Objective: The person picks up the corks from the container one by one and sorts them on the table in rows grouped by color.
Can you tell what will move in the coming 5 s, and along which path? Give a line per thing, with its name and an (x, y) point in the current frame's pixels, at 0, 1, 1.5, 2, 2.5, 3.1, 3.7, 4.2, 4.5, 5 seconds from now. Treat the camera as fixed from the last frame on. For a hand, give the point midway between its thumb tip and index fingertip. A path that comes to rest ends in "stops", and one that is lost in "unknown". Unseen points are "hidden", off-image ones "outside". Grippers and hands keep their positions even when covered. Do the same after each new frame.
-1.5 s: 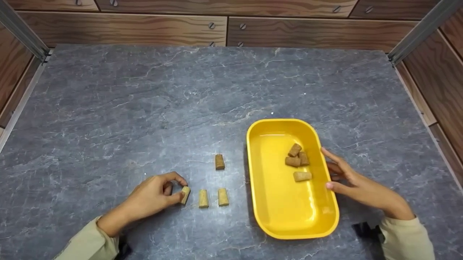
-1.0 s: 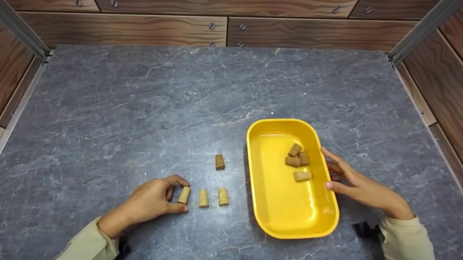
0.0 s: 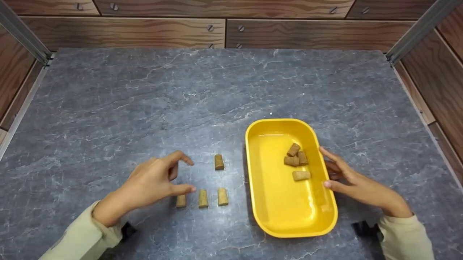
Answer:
light tan cork: (301, 176) (301, 176) (301, 176) (301, 176) (301, 176) (302, 176) (302, 179) (298, 180) (305, 178) (290, 169)
left hand: (203, 180) (288, 160) (309, 168) (314, 175) (314, 176) (310, 178) (309, 182) (302, 183) (308, 181) (293, 173)

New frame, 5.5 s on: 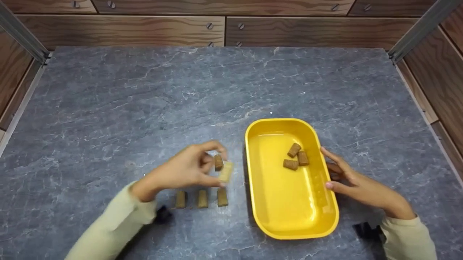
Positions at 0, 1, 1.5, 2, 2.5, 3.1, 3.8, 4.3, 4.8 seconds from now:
light tan cork: (226, 171) (152, 200) (158, 202) stops
left hand: (235, 176) (163, 202) (169, 205) (169, 206) (169, 179) (220, 153) (281, 153) (306, 156) (312, 159)

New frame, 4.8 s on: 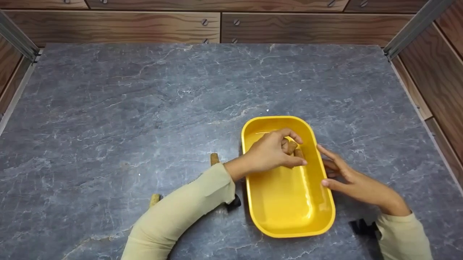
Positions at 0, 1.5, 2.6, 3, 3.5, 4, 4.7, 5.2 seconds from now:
dark brown cork: hidden (291, 163) (291, 158) (262, 156) (216, 154) (196, 156) (191, 163) (192, 162)
left hand: (308, 157) (296, 169) (301, 163) (270, 162) (227, 160) (207, 163) (202, 169) (203, 166)

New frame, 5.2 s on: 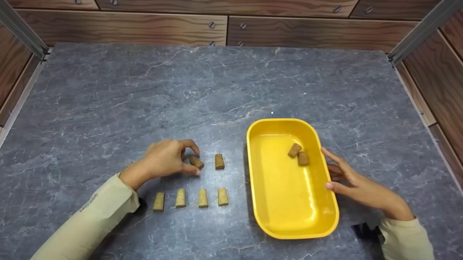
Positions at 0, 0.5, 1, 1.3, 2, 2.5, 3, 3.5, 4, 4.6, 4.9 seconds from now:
left hand: (208, 166) (204, 167) (207, 167) (211, 159) (258, 142) (292, 144) (314, 151) (319, 158) (316, 164) (310, 169) (308, 167)

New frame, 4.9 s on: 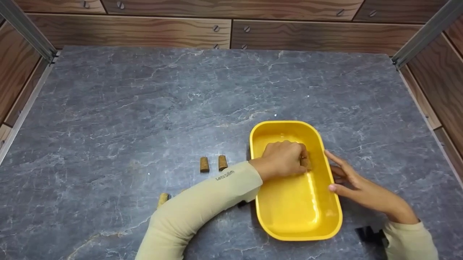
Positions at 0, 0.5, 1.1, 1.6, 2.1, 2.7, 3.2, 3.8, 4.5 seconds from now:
dark brown cork: (307, 162) (315, 160) (320, 151) (303, 156) (250, 146) (209, 150) (186, 161) (184, 166) (181, 168)
left hand: (311, 169) (319, 163) (321, 155) (304, 158) (254, 150) (215, 153) (194, 164) (192, 170) (194, 161)

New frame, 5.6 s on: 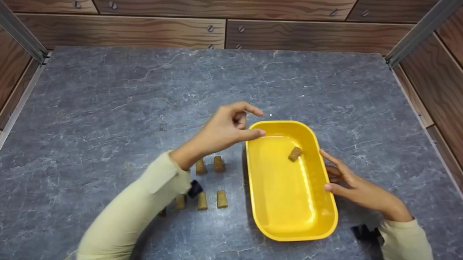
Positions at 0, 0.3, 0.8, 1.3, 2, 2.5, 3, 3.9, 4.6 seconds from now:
dark brown cork: (294, 154) (294, 154) (294, 154) (294, 154) (295, 153) (293, 159) (297, 163) (298, 168) (302, 184)
left hand: (270, 129) (290, 135) (305, 146) (307, 153) (303, 153) (295, 164) (298, 165) (303, 168) (306, 184)

